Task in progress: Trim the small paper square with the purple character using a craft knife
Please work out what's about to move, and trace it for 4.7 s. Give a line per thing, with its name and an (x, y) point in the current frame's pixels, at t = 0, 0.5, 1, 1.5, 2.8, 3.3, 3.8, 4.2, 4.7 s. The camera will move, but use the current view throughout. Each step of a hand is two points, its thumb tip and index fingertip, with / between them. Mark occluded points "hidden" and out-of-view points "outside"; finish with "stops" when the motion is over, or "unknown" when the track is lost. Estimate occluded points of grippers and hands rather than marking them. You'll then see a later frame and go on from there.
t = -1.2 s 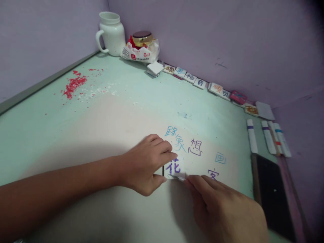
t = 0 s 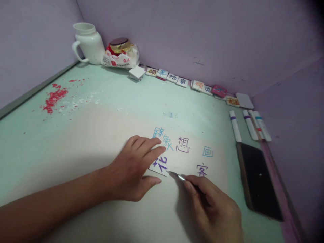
craft knife: (189, 183) (189, 184) (192, 177) (190, 181) (189, 181) (193, 179) (187, 180) (188, 179) (192, 179)
left hand: (158, 175)/(164, 154) (156, 171)/(166, 157) stops
right hand: (189, 184)/(184, 182) (187, 184)/(183, 179) (189, 175)/(186, 175) (185, 180)/(184, 179) (186, 177)/(183, 176) (194, 179)/(190, 179) (185, 178)/(183, 177) (187, 173)/(186, 177) (194, 177)/(189, 179)

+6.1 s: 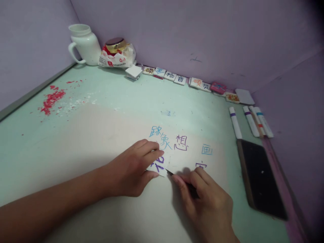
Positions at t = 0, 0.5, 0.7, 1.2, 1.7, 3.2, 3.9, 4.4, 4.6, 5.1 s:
craft knife: (186, 184) (187, 182) (185, 185) (186, 186) (187, 183) (185, 185) (188, 184) (190, 187) (190, 182) (184, 174)
left hand: (156, 171)/(164, 156) (156, 170)/(166, 156) (156, 170)/(165, 157) (155, 170)/(162, 159) (155, 171)/(162, 161) (158, 171)/(155, 162) (157, 173)/(158, 159) (158, 172)/(163, 156) (157, 172)/(164, 157) (156, 173)/(165, 159)
right hand: (177, 177)/(181, 184) (178, 175)/(181, 184) (177, 176)/(181, 186) (178, 176)/(180, 187) (178, 172)/(180, 185) (178, 174)/(179, 182) (178, 174)/(182, 184) (177, 181)/(187, 191) (183, 175)/(185, 184) (178, 168)/(179, 171)

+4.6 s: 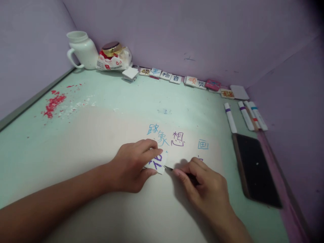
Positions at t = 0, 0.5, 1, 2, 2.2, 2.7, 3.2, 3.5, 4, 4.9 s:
craft knife: (186, 175) (180, 168) (185, 169) (184, 171) (185, 170) (184, 172) (188, 175) (184, 172) (177, 170) (188, 169)
left hand: (154, 167)/(161, 153) (153, 168)/(162, 155) (152, 169)/(163, 156) (158, 172)/(164, 152) (158, 172)/(164, 152) (158, 172)/(164, 152) (159, 175)/(163, 152) (156, 174)/(166, 153) (157, 175)/(165, 155) (164, 171)/(157, 152)
right hand: (179, 168)/(182, 178) (174, 162)/(176, 166) (176, 164)/(178, 170) (173, 164)/(179, 173) (173, 164)/(179, 171) (174, 167)/(180, 174) (176, 171)/(183, 180) (178, 169)/(181, 174) (172, 167)/(177, 176) (182, 169)/(181, 168)

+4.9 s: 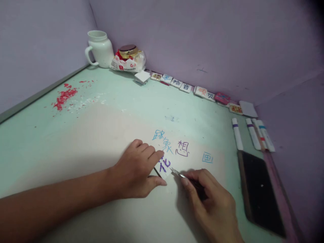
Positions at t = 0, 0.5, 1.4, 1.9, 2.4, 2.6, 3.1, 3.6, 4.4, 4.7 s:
craft knife: (192, 182) (191, 186) (191, 186) (189, 186) (194, 189) (192, 187) (190, 187) (194, 184) (193, 185) (192, 182)
left hand: (166, 180)/(161, 159) (161, 175)/(170, 159) (160, 176)/(171, 159) (161, 177)/(171, 160) (161, 179)/(172, 161) (161, 179)/(171, 161) (161, 178)/(171, 161) (161, 175)/(169, 161) (165, 184)/(166, 160) (162, 181)/(170, 161)
right hand: (185, 180)/(184, 179) (182, 181)/(182, 182) (183, 180)/(183, 183) (181, 181)/(182, 184) (183, 182)/(185, 186) (182, 181)/(183, 184) (179, 180)/(183, 189) (186, 179)/(188, 185) (187, 182)/(186, 183) (186, 178)/(183, 176)

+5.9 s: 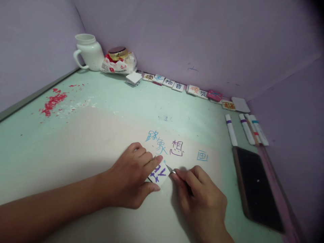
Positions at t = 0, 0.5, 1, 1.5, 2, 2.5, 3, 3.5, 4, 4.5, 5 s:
craft knife: (184, 181) (185, 183) (185, 187) (189, 191) (196, 183) (195, 180) (187, 183) (184, 181) (187, 181) (188, 180) (185, 182)
left hand: (159, 182)/(163, 160) (159, 183)/(162, 160) (159, 182)/(163, 160) (154, 182)/(165, 161) (151, 177)/(166, 156) (144, 181)/(167, 164) (155, 182)/(163, 160) stops
right hand: (176, 174)/(176, 175) (176, 177)/(176, 179) (177, 179)/(177, 181) (180, 183)/(176, 185) (189, 177)/(186, 175) (189, 178)/(187, 175) (182, 179)/(179, 176) (179, 172)/(176, 171) (179, 174)/(178, 180) (180, 174)/(177, 175) (177, 174)/(175, 178)

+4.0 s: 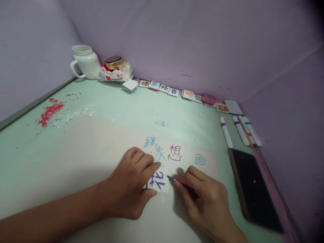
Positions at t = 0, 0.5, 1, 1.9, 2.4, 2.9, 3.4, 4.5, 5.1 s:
paper square with purple character: (157, 180) (158, 180) (158, 181) (158, 182) (157, 184) (157, 184) (158, 185) (157, 187) (157, 188)
craft knife: (186, 186) (187, 186) (185, 187) (190, 191) (189, 191) (188, 197) (190, 193) (191, 197) (181, 193)
left hand: (152, 187)/(162, 169) (153, 189)/(164, 171) (154, 189)/(164, 171) (155, 190)/(164, 172) (155, 191)/(164, 172) (154, 191)/(165, 173) (155, 192)/(164, 174) (155, 194)/(164, 175) (153, 195)/(163, 176)
right hand: (178, 180)/(177, 187) (179, 180)/(176, 180) (176, 180)/(175, 184) (178, 185)/(180, 194) (180, 187)/(181, 195) (178, 190)/(178, 198) (181, 189)/(180, 197) (182, 190)/(180, 197) (182, 191)/(175, 189)

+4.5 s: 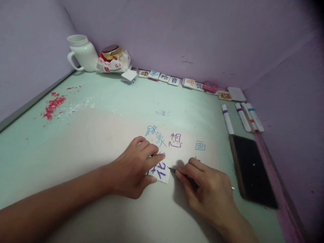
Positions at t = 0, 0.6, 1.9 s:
craft knife: (190, 178) (181, 175) (182, 177)
right hand: (182, 172)/(181, 179) (182, 173)/(175, 172) (176, 175)/(176, 180)

